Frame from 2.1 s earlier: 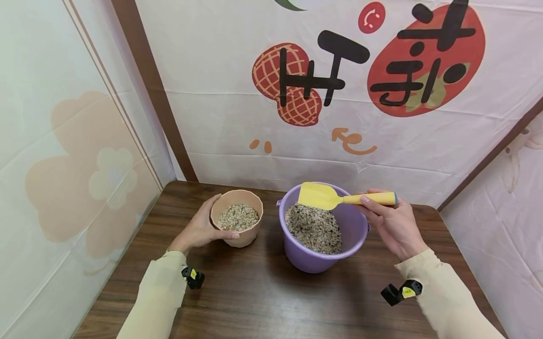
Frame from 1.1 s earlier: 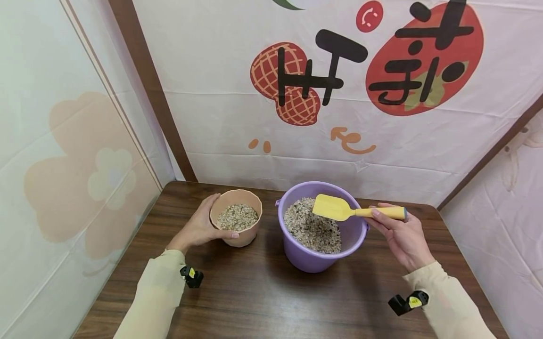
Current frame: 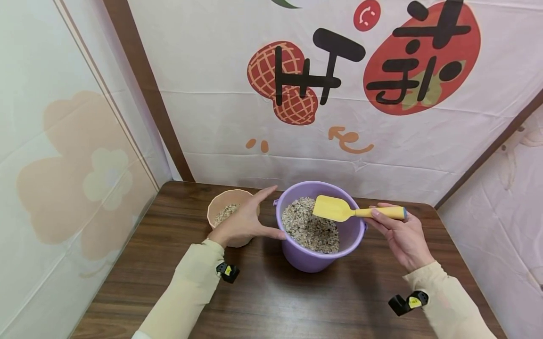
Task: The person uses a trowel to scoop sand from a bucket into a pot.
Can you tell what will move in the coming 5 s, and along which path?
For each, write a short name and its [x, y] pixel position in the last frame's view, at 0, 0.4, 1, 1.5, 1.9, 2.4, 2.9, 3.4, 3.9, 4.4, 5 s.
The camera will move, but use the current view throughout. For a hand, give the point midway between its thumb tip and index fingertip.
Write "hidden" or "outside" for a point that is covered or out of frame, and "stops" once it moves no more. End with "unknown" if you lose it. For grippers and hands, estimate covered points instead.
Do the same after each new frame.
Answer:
yellow trowel with blue handle tip: [352, 212] [353, 213] [350, 212] [342, 206] [331, 207] [324, 212] [322, 217] [332, 210] [340, 212] [342, 212] [345, 211]
left hand: [271, 209] [279, 214] [280, 213] [280, 213] [279, 214] [279, 214] [279, 214] [279, 214] [279, 214] [280, 213] [250, 191]
right hand: [363, 208] [362, 208] [354, 204] [343, 198] [330, 198] [324, 203] [326, 206] [343, 202] [354, 204] stops

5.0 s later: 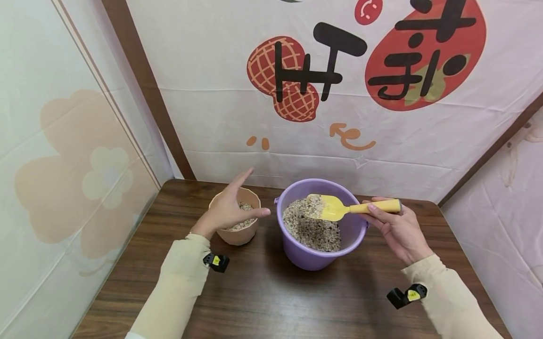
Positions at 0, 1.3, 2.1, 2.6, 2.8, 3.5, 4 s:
yellow trowel with blue handle tip: [347, 209] [347, 206] [300, 195] [275, 192] [267, 189] [259, 190] [266, 190]
left hand: [250, 189] [214, 210] stops
right hand: [360, 203] [361, 201] [311, 185] [283, 181] [272, 178] [258, 178] [263, 179]

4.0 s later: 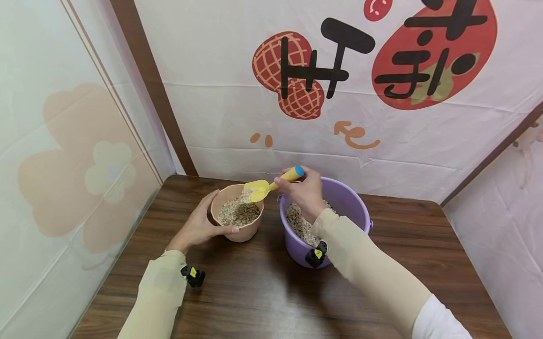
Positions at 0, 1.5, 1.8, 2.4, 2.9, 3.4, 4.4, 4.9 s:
yellow trowel with blue handle tip: [270, 187] [300, 187] [316, 188] [341, 196] [352, 205] [352, 208] [352, 211] [353, 213]
right hand: [267, 177] [306, 175] [326, 178] [355, 189] [363, 199] [364, 202] stops

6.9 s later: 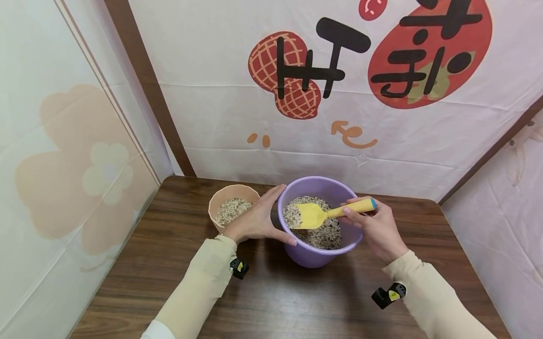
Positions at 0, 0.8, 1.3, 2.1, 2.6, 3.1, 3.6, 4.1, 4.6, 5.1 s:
yellow trowel with blue handle tip: [327, 214] [344, 207] [346, 206] [346, 204] [347, 204] [341, 193] [305, 180] [289, 178] [288, 177] [279, 184]
right hand: [332, 206] [358, 201] [360, 201] [358, 198] [360, 198] [356, 188] [315, 170] [294, 167] [290, 166] [279, 172]

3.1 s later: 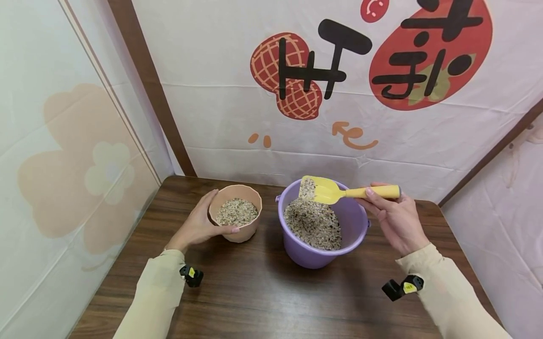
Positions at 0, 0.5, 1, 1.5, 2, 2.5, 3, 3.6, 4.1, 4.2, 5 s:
yellow trowel with blue handle tip: [342, 193] [306, 180] [290, 178] [289, 177] [280, 184] [280, 187] [294, 185] [334, 183] [369, 189] [375, 189] [414, 205]
right hand: [357, 188] [316, 170] [295, 168] [291, 166] [281, 172] [279, 176] [302, 173] [348, 177] [384, 187] [391, 188] [429, 209]

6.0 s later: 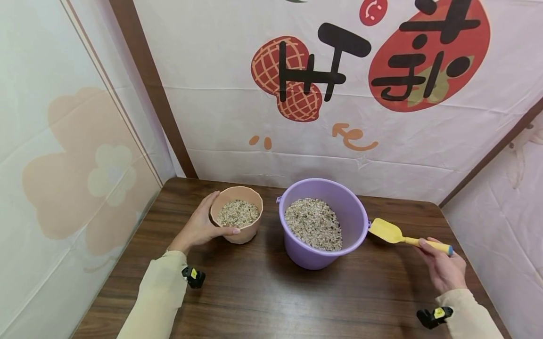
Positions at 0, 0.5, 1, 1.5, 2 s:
yellow trowel with blue handle tip: [403, 239] [398, 242] [395, 242] [391, 241] [387, 240]
right hand: [412, 240] [406, 243] [403, 245] [395, 248] [396, 250]

